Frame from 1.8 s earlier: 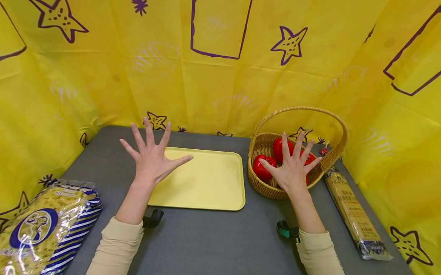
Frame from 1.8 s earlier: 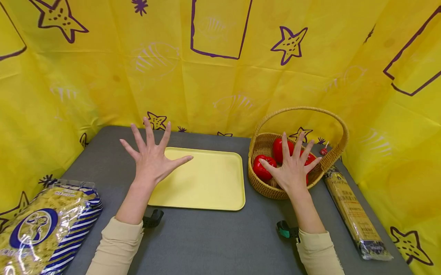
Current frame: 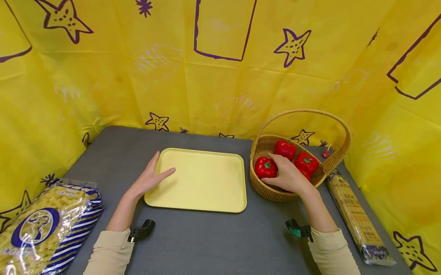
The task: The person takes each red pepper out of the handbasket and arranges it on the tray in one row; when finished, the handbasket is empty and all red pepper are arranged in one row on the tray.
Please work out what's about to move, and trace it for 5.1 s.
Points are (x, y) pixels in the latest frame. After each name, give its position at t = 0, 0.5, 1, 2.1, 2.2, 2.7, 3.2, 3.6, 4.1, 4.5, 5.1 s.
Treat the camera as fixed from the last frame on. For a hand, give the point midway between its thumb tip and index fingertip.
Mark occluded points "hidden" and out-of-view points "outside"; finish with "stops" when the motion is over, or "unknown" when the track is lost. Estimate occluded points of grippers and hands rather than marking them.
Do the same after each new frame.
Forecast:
red bell pepper: (265, 168) (265, 168) (265, 169) (273, 159) (273, 158) (265, 157) (244, 161) (230, 166) (219, 170) (212, 169) (198, 166)
right hand: (263, 167) (262, 169) (262, 169) (271, 157) (272, 156) (264, 155) (242, 160) (227, 166) (215, 170) (207, 169) (193, 165)

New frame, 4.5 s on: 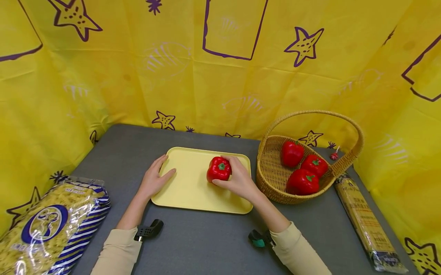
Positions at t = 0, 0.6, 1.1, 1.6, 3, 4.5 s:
red bell pepper: (219, 170) (205, 166) (195, 164) (184, 162) (171, 159) (172, 160)
left hand: (167, 163) (168, 165) (165, 175) (163, 177) (161, 183) (162, 182)
right hand: (214, 169) (200, 165) (190, 163) (179, 161) (167, 157) (195, 157)

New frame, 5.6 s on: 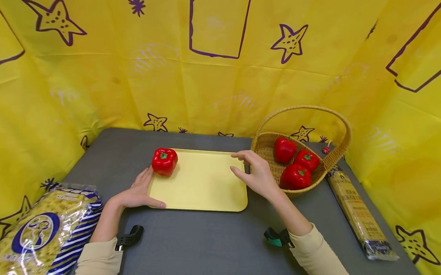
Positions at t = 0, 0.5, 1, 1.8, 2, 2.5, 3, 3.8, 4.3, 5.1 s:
red bell pepper: (296, 177) (296, 177) (296, 177) (296, 177) (296, 177) (294, 175) (292, 175) (284, 170) (277, 164) (253, 164)
right hand: (229, 164) (251, 168) (271, 168) (292, 167) (293, 169) (292, 173) (291, 173) (282, 167) (274, 161) (249, 161)

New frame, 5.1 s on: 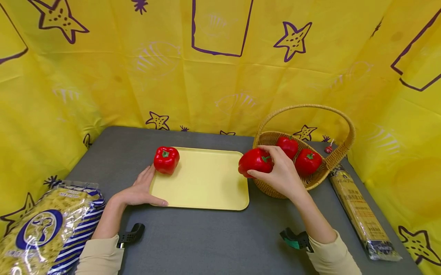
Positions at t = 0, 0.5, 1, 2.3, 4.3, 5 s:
red bell pepper: (256, 163) (245, 167) (236, 172) (215, 173) (192, 164) (188, 162)
right hand: (251, 160) (240, 164) (232, 170) (208, 172) (185, 164) (180, 161)

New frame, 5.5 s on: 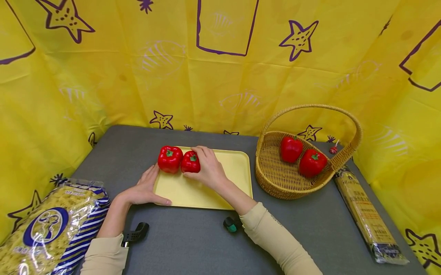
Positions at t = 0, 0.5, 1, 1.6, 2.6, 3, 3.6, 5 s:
right hand: (184, 162) (188, 160) (204, 160) (225, 157) (266, 153) (279, 148) (287, 142) (288, 144)

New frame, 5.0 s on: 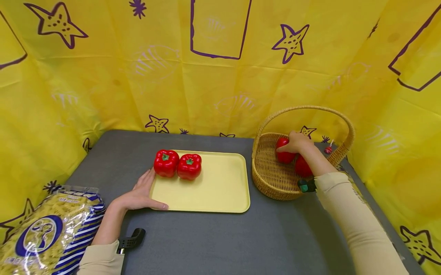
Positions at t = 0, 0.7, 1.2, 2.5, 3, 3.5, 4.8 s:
red bell pepper: (285, 150) (285, 150) (282, 149) (280, 155) (277, 156) (266, 157) (225, 169)
right hand: (283, 145) (283, 146) (280, 143) (278, 151) (275, 153) (264, 156) (222, 167)

